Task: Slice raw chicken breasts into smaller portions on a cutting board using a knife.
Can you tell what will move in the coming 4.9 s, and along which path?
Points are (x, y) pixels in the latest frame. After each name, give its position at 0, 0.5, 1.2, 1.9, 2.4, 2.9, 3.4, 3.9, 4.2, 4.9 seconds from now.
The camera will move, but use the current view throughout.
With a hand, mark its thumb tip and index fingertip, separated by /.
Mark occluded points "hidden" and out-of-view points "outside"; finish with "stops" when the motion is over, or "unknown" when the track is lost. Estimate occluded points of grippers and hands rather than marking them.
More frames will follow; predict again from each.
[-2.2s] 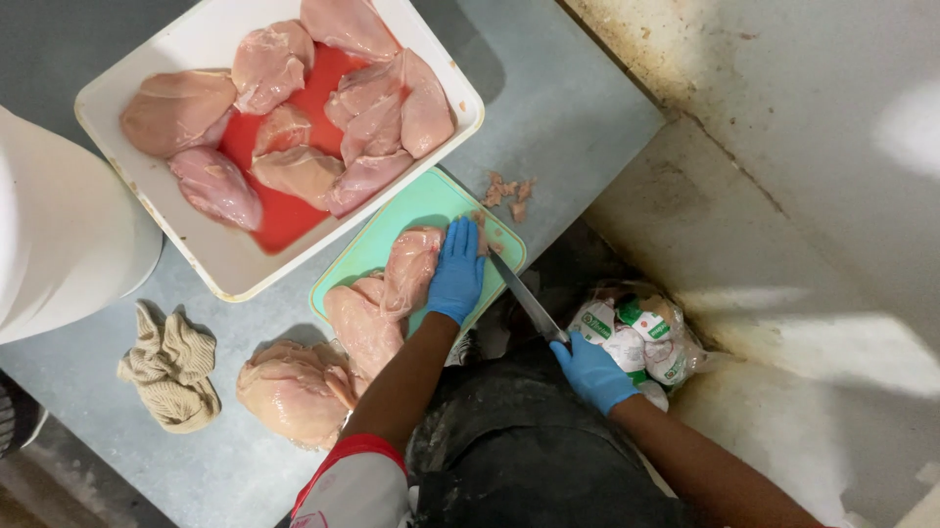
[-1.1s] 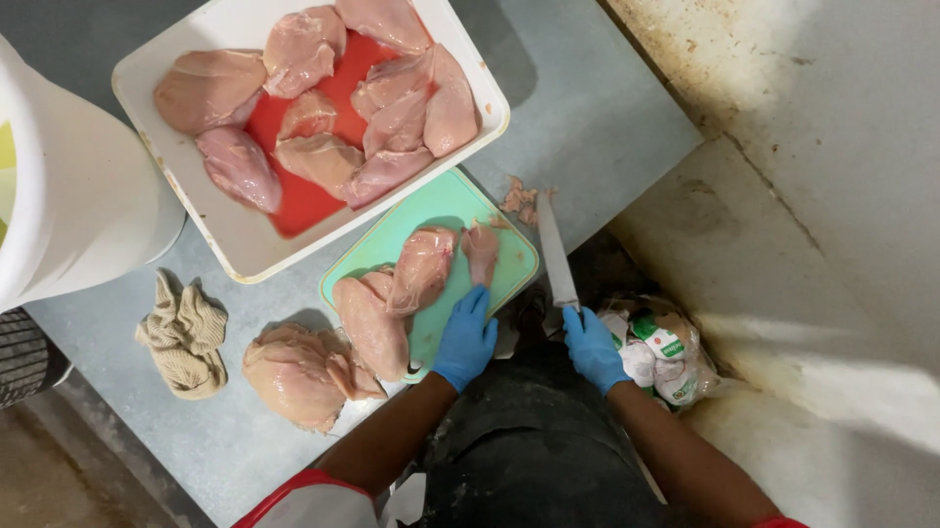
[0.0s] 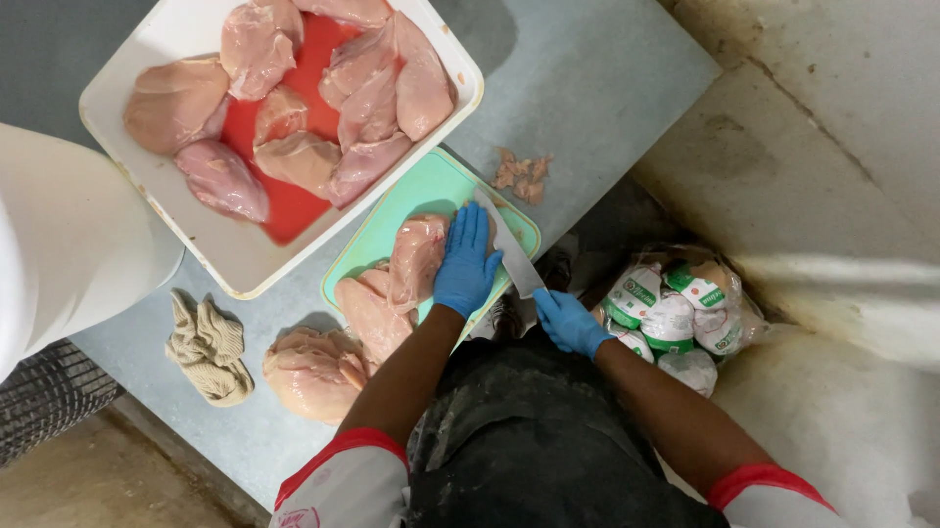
large kitchen knife: (520, 268) (529, 306) (542, 334) (531, 311) (535, 335) (534, 323) (559, 291) (576, 294) (558, 309) (560, 267)
small chicken piece: (489, 238) (489, 238) (489, 260) (484, 254) (487, 252) (486, 247) (492, 250) (427, 342) (374, 307) hidden
thick chicken breast: (416, 258) (416, 258) (416, 258) (416, 258) (416, 258) (416, 258) (416, 258) (416, 258) (416, 258) (453, 276)
left hand: (502, 251)/(484, 213) (501, 253)/(486, 213) (487, 237)/(481, 222) (474, 253)/(471, 240) (471, 245)/(468, 228) (468, 244)/(466, 222) (480, 234)/(478, 231) (431, 334)/(424, 317) (382, 293)/(365, 301) (459, 301)/(450, 251)
right hand: (532, 288)/(540, 320) (547, 331)/(555, 355) (567, 358)/(575, 363) (552, 333)/(560, 355) (564, 368)/(572, 374) (558, 353)/(572, 378) (585, 323)/(591, 344) (594, 325)/(604, 348) (579, 340)/(593, 360) (572, 305)/(596, 301)

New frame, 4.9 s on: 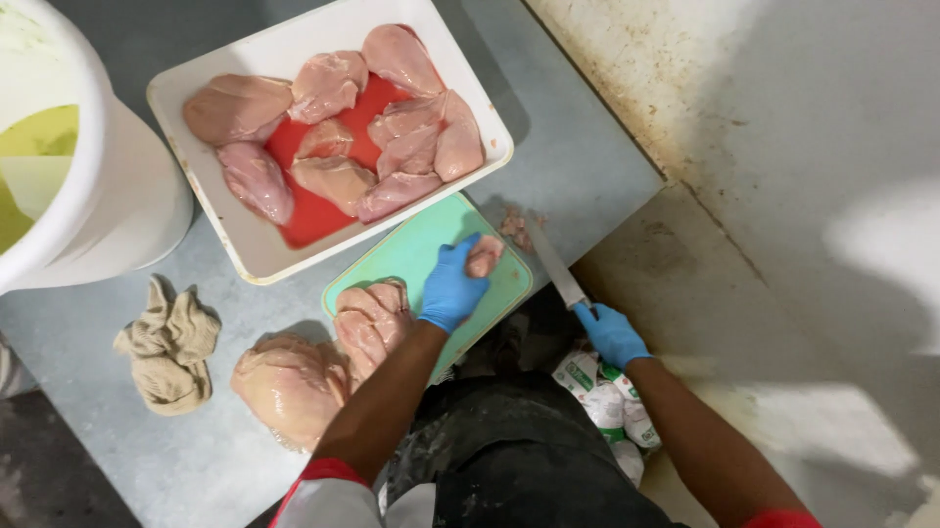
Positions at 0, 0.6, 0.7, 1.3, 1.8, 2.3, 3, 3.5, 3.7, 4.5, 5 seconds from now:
large kitchen knife: (561, 276) (556, 297) (554, 302) (538, 269) (526, 259) (518, 259) (511, 287) (507, 296) (490, 284) (552, 333) (541, 313)
thin chicken slice: hidden hidden hidden hidden hidden hidden hidden hidden hidden (487, 270) (393, 316)
left hand: (481, 282)/(478, 240) (481, 317)/(472, 276) (498, 294)/(492, 256) (507, 281)/(505, 242) (507, 280)/(507, 241) (507, 282)/(510, 240) (509, 279)/(512, 239) (509, 276)/(510, 236) (508, 277)/(509, 236) (494, 251)/(499, 253) (384, 314)/(389, 290)
right hand: (572, 304)/(586, 313) (572, 321)/(577, 352) (570, 324)/(575, 353) (557, 293)/(564, 324) (540, 278)/(550, 309) (530, 275)/(551, 303) (529, 297)/(556, 321) (523, 304)/(553, 327) (504, 296)/(535, 318) (567, 360)/(574, 369) (554, 343)/(559, 364)

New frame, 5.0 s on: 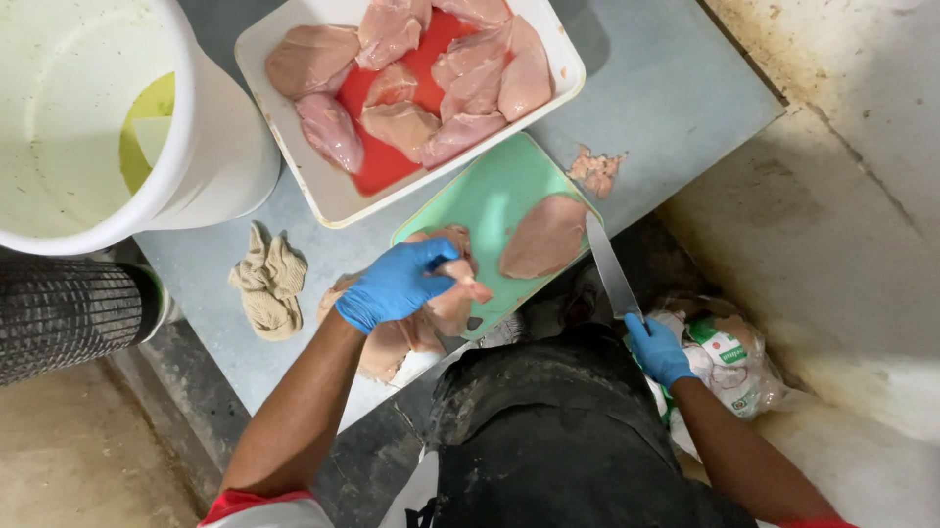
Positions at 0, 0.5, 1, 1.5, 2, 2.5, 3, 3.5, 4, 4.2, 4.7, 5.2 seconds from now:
large kitchen knife: (614, 282) (609, 287) (573, 233) (567, 237) (562, 247) (549, 262) (542, 276) (532, 307) (577, 323) (608, 306) (604, 301) (583, 304)
thin chicken slice: (457, 286) (418, 268) (418, 268) (418, 268) (418, 268) (418, 268) (418, 268) (418, 268) (418, 268) (418, 268) hidden hidden
thin chicken slice: hidden hidden hidden hidden hidden hidden hidden hidden (537, 240) (541, 239) (424, 323) (403, 283)
left hand: (450, 283)/(454, 261) (563, 281)/(567, 242) (551, 280)/(553, 235) (550, 276)/(557, 233) (548, 269)/(556, 230) (553, 267)/(562, 228) (554, 268)/(565, 226) (556, 263)/(567, 220) (545, 214)/(545, 214) (544, 218)/(546, 220) (423, 308)/(426, 286) (544, 293)/(546, 250)
right hand: (626, 313)/(632, 334) (620, 316)/(622, 349) (579, 253)/(590, 287) (573, 256)/(596, 285) (565, 265)/(592, 290) (558, 278)/(589, 304) (549, 293)/(584, 318) (546, 322)/(576, 352) (597, 350)/(614, 364) (616, 342)/(632, 351) (606, 338)/(613, 344) (594, 335)/(593, 365)

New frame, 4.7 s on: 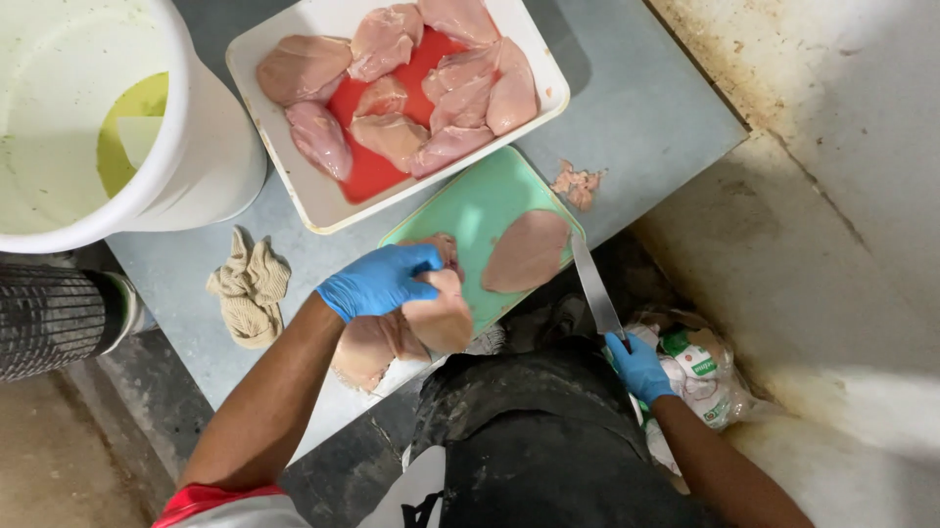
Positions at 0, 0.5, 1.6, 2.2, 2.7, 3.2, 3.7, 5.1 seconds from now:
large kitchen knife: (598, 298) (581, 298) (554, 281) (550, 291) (534, 295) (515, 280) (507, 334) (507, 329)
thin chicken slice: (438, 309) (415, 273) (415, 273) (415, 273) (415, 273) (415, 273) (415, 273) hidden
left hand: (436, 295)/(438, 275) (545, 287)/(547, 246) (520, 288)/(534, 248) (522, 288)/(537, 248) (525, 287)/(539, 248) (528, 285)/(542, 244) (526, 287)/(539, 244) (431, 239)/(420, 236)
right hand: (601, 333)/(607, 339) (593, 327)/(591, 356) (565, 296)/(583, 332) (563, 309)/(587, 340) (542, 306)/(566, 337) (521, 294)/(543, 328) (523, 357)/(549, 391) (522, 350)/(547, 379)

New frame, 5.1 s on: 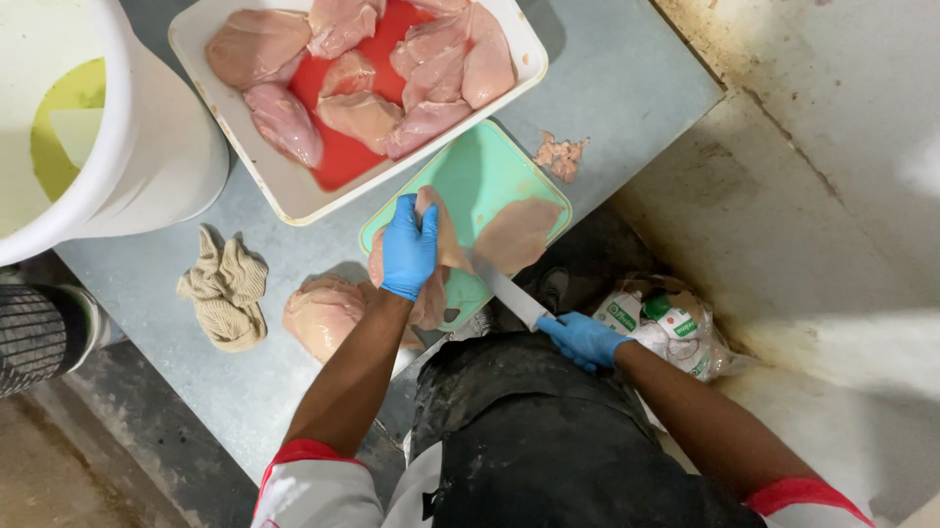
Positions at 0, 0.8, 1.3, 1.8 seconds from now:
large kitchen knife: (515, 299) (573, 260) (597, 228) (574, 211)
thick chicken breast: (517, 236) (517, 236) (514, 259) (503, 265)
thin chicken slice: (439, 235) (414, 270) (399, 289) (399, 289)
left hand: (436, 211)/(424, 210) (443, 236)/(432, 210) (526, 239)/(533, 238) (506, 243)/(512, 226)
right hand: (533, 320)/(560, 346) (591, 293)/(595, 299) (611, 264)/(620, 285) (592, 241)/(608, 262)

